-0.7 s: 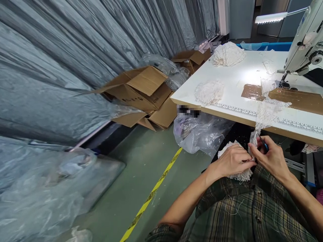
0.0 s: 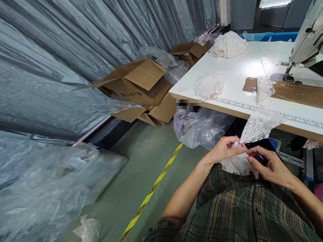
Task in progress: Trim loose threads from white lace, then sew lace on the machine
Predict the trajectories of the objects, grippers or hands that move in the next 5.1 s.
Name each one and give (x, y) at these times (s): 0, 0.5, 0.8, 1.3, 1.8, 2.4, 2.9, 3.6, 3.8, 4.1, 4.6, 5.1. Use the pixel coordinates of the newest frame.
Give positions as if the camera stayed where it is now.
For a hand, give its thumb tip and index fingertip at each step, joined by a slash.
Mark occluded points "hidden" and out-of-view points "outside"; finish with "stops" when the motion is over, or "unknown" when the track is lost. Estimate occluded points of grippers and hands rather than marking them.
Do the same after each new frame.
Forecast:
blue-handled thread snips: (258, 157) (247, 149) (241, 145) (263, 146) (260, 152) (245, 143) (242, 142) (260, 149) (260, 135) (257, 157) (260, 190) (264, 173)
chain of sewn white lace pieces: (261, 121) (259, 119) (261, 111) (262, 113) (258, 107) (255, 108) (255, 105) (255, 105) (255, 105) (252, 118) (255, 110) (255, 105)
left hand: (248, 149)/(246, 150) (242, 145)/(239, 150) (241, 145)/(240, 150) (248, 131)/(246, 130) (247, 145)/(249, 133) (242, 145)/(241, 147) (242, 143)/(239, 146) (238, 145)/(239, 139) (239, 141)/(240, 136) (236, 126)/(244, 127) (252, 152)/(252, 146) (250, 148)/(250, 147)
right hand: (248, 156)/(246, 159) (239, 142)/(250, 154) (238, 149)/(245, 157) (250, 142)/(252, 144) (249, 150)/(247, 152) (247, 142)/(250, 155) (244, 140)/(246, 151) (247, 146)/(249, 145) (247, 131)/(247, 130) (247, 155)/(249, 160) (257, 194)/(262, 199) (257, 174)/(256, 176)

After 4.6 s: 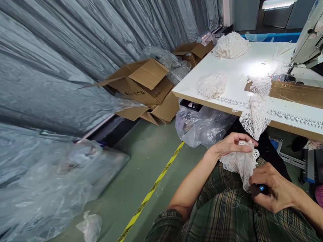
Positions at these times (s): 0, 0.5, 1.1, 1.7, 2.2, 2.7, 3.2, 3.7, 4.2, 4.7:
blue-handled thread snips: (260, 188) (264, 172) (249, 142) (253, 152) (264, 134) (260, 156) (255, 178) (249, 139) (247, 139) (267, 140)
chain of sewn white lace pieces: (256, 110) (256, 105) (256, 105) (256, 105) (257, 103) (254, 110) (256, 108) (254, 107) stops
left hand: (253, 151)/(252, 145) (250, 146)/(251, 146) (250, 147)/(248, 148) (247, 144)/(247, 147) (268, 118)/(261, 110) (238, 125)/(236, 125) (251, 142)/(250, 144) (250, 140)/(247, 141) (249, 140)/(244, 142) (242, 149)/(242, 138)
right hand: (257, 192)/(262, 197) (257, 173)/(256, 175) (250, 140)/(253, 151) (243, 156)/(249, 158) (254, 129)/(255, 137) (244, 154)/(248, 161) (246, 177)/(241, 180) (249, 135)/(251, 147) (248, 138)/(251, 148) (252, 136)/(254, 132)

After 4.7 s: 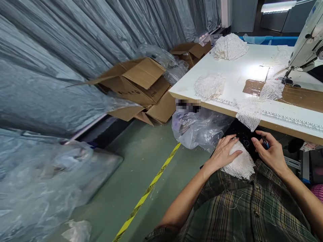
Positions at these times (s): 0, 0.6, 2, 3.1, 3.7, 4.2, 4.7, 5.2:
blue-handled thread snips: (265, 143) (250, 170) (248, 155) (251, 171) (238, 150) (234, 147) (238, 146) (260, 145)
stack of white lace pieces: (239, 163) (234, 162) (234, 162) (233, 168) (235, 165) (233, 164) (235, 164) (236, 162)
chain of sewn white lace pieces: (255, 108) (261, 111) (258, 106) (260, 120) (257, 116) (257, 111) (257, 111) (260, 109)
left hand: (240, 151)/(240, 140) (224, 136)/(244, 130) (242, 141)/(240, 137) (242, 152)/(244, 156) (236, 150)/(235, 151) (236, 149)/(236, 151) (240, 147)/(239, 150) (241, 130)/(239, 130)
right hand: (250, 139)/(252, 134) (237, 170)/(243, 179) (238, 158)/(246, 161) (241, 171)/(238, 174) (239, 148)/(243, 159) (235, 146)/(242, 156) (238, 149)/(243, 157) (249, 142)/(251, 145)

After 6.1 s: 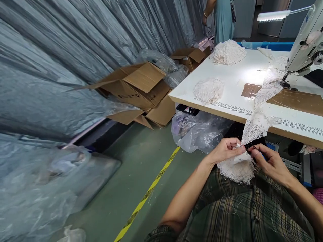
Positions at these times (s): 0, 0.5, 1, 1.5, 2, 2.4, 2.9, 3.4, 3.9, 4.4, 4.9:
blue-handled thread snips: (256, 150) (243, 146) (249, 154) (263, 147) (262, 153) (254, 145) (244, 141) (251, 153) (248, 150) (246, 157) (256, 172)
chain of sewn white lace pieces: (260, 117) (258, 117) (260, 112) (260, 115) (264, 109) (264, 110) (263, 109) stops
left hand: (247, 151)/(244, 151) (243, 146)/(240, 150) (241, 146)/(240, 149) (248, 136)/(245, 137) (246, 139)/(248, 133) (248, 147)/(246, 146) (245, 143)/(242, 146) (242, 143)/(240, 145) (230, 161)/(229, 160) (233, 156)/(232, 158) (232, 153)/(228, 156)
right hand: (251, 150)/(250, 157) (242, 143)/(249, 154) (237, 159)/(246, 160) (248, 146)/(252, 148) (248, 151)/(248, 152) (254, 147)/(250, 156) (242, 139)/(251, 151) (238, 157)/(246, 158) (241, 150)/(238, 150) (241, 161)/(239, 161) (250, 183)/(255, 183)

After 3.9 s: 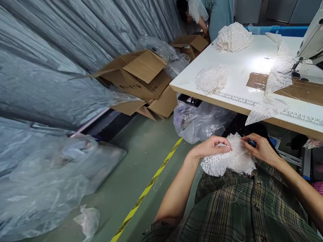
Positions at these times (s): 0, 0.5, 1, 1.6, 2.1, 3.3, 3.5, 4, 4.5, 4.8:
blue-handled thread snips: (250, 142) (247, 149) (258, 164) (274, 146) (272, 138) (248, 136) (248, 138) (253, 144) (268, 146) (272, 138)
chain of sewn white lace pieces: (271, 98) (271, 98) (271, 98) (271, 98) (278, 104) (269, 102) (269, 102) (269, 102) (271, 102) (279, 103)
left hand: (232, 152)/(231, 152) (235, 148)/(233, 149) (234, 145)/(230, 147) (249, 136)/(246, 125) (259, 148)/(253, 153) (249, 138)/(246, 142) (248, 138)/(245, 142) (247, 137)/(243, 142) (255, 127)/(253, 129) (251, 157)/(247, 160)
right hand: (243, 142)/(240, 142) (243, 153)/(240, 153) (251, 174)/(256, 174) (258, 147)/(262, 153) (257, 134)/(263, 138) (247, 132)/(251, 145) (249, 133)/(253, 147) (242, 146)/(250, 151) (253, 143)/(257, 148) (253, 137)/(262, 139)

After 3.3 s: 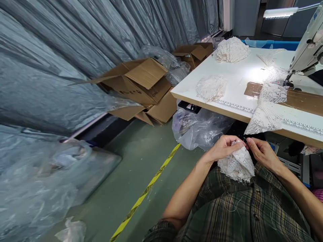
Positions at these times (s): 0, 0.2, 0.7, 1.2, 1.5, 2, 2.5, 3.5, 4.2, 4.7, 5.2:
blue-handled thread snips: (246, 143) (247, 145) (252, 151) (266, 153) (270, 145) (260, 161) (256, 152) (245, 147) (268, 144) (257, 171) (247, 145)
chain of sewn white lace pieces: (265, 111) (265, 111) (265, 111) (268, 110) (276, 112) (270, 115) (270, 115) (270, 115) (273, 109) (263, 120) (260, 116)
left hand: (247, 145)/(245, 149) (247, 145)/(244, 149) (245, 144)/(242, 149) (254, 133)/(251, 136) (250, 164)/(246, 167) (244, 150)/(245, 139) (247, 150)/(244, 150) (246, 147)/(241, 152) (255, 155)/(252, 157) (246, 148)/(251, 152) (245, 144)/(243, 145)
right hand: (246, 139)/(249, 152) (247, 140)/(251, 154) (241, 153)/(248, 158) (252, 150)/(256, 154) (252, 144)/(260, 145) (248, 161)/(254, 167) (250, 155)/(250, 162) (242, 151)/(247, 159) (254, 141)/(259, 141) (246, 169)/(245, 174) (248, 141)/(251, 153)

